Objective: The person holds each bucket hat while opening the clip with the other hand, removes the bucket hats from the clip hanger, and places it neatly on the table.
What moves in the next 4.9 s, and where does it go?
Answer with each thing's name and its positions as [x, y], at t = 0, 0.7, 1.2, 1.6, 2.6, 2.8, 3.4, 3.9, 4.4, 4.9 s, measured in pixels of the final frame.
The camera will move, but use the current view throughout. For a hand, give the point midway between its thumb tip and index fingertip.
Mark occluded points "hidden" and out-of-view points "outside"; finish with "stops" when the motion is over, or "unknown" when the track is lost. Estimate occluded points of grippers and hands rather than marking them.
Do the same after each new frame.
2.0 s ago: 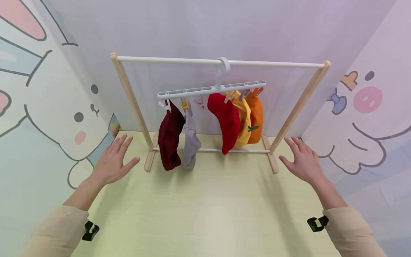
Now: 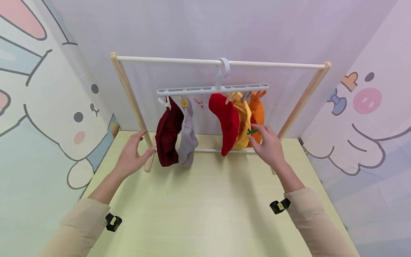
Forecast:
maroon bucket hat: [168, 134] [168, 134] [168, 134] [168, 134] [170, 134] [170, 136] [171, 141] [170, 145] [171, 149] [172, 154]
left hand: [147, 140] [151, 134] [154, 129] [157, 127] [161, 126] [161, 128] [163, 134] [165, 138] [167, 141] [168, 145]
right hand: [252, 133] [238, 128] [225, 128] [218, 128] [198, 124] [194, 123] [187, 120] [177, 118] [172, 117] [170, 119]

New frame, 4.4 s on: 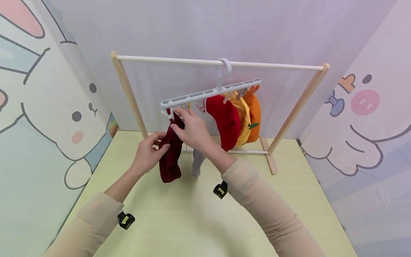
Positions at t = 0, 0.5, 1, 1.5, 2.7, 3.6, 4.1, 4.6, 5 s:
maroon bucket hat: [171, 149] [172, 154] [174, 157] [175, 159] [176, 159] [173, 164] [165, 162] [159, 160] [148, 161]
left hand: [167, 141] [169, 145] [171, 148] [173, 149] [175, 149] [172, 151] [164, 150] [155, 150] [144, 150]

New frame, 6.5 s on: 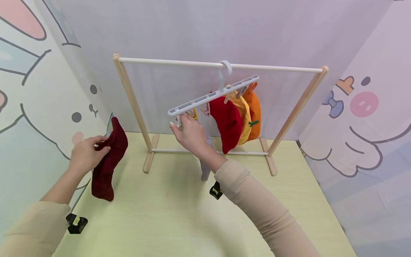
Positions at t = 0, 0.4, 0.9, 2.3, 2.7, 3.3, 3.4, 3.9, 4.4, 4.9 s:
maroon bucket hat: [109, 160] [104, 162] [103, 165] [112, 178] [102, 183] [104, 182] [104, 182] [106, 182] stops
left hand: [103, 144] [99, 144] [101, 147] [125, 161] [126, 165] [130, 167] [130, 168] [133, 170] [136, 172] [136, 173]

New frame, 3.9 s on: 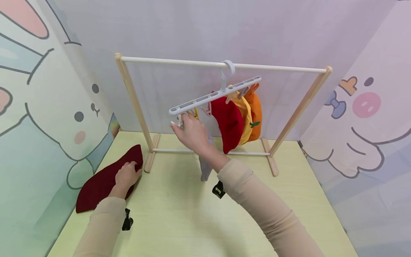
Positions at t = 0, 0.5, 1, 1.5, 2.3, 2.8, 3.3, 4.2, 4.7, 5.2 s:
gray bucket hat: [206, 163] [206, 163] [206, 163] [206, 163] [206, 163] [206, 163] [206, 163] [206, 163] [206, 163] [197, 141]
left hand: [136, 169] [138, 171] [138, 171] [139, 169] [155, 160] [167, 156] [177, 150] [184, 142] [191, 140] [196, 136]
right hand: [174, 124] [173, 121] [171, 118] [173, 116] [172, 115] [176, 115] [182, 115] [198, 115] [201, 113] [201, 113]

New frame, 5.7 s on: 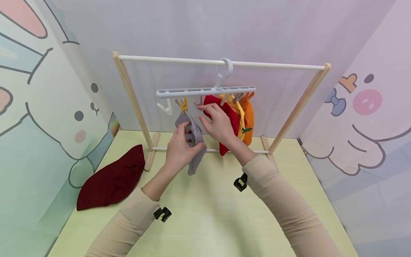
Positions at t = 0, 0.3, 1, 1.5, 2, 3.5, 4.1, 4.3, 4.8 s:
gray bucket hat: [195, 139] [191, 139] [188, 142] [186, 145] [189, 145] stops
left hand: [195, 134] [191, 133] [188, 135] [187, 136] [191, 139] [190, 144] [186, 146] stops
right hand: [199, 112] [198, 112] [192, 109] [187, 108] [187, 108] [190, 109] stops

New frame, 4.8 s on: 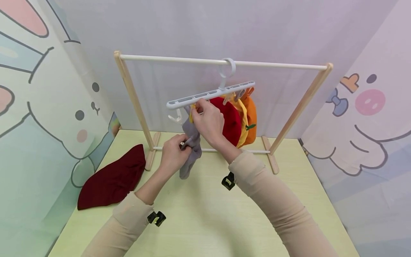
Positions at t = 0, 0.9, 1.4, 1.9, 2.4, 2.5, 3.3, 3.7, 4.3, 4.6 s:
gray bucket hat: [191, 146] [181, 167] [173, 169] [164, 171] [152, 172] [146, 172] [137, 173] [142, 178] [156, 173] [165, 166]
left hand: [188, 146] [180, 151] [174, 152] [165, 152] [151, 150] [146, 149] [135, 150] [141, 153] [155, 158] [160, 161]

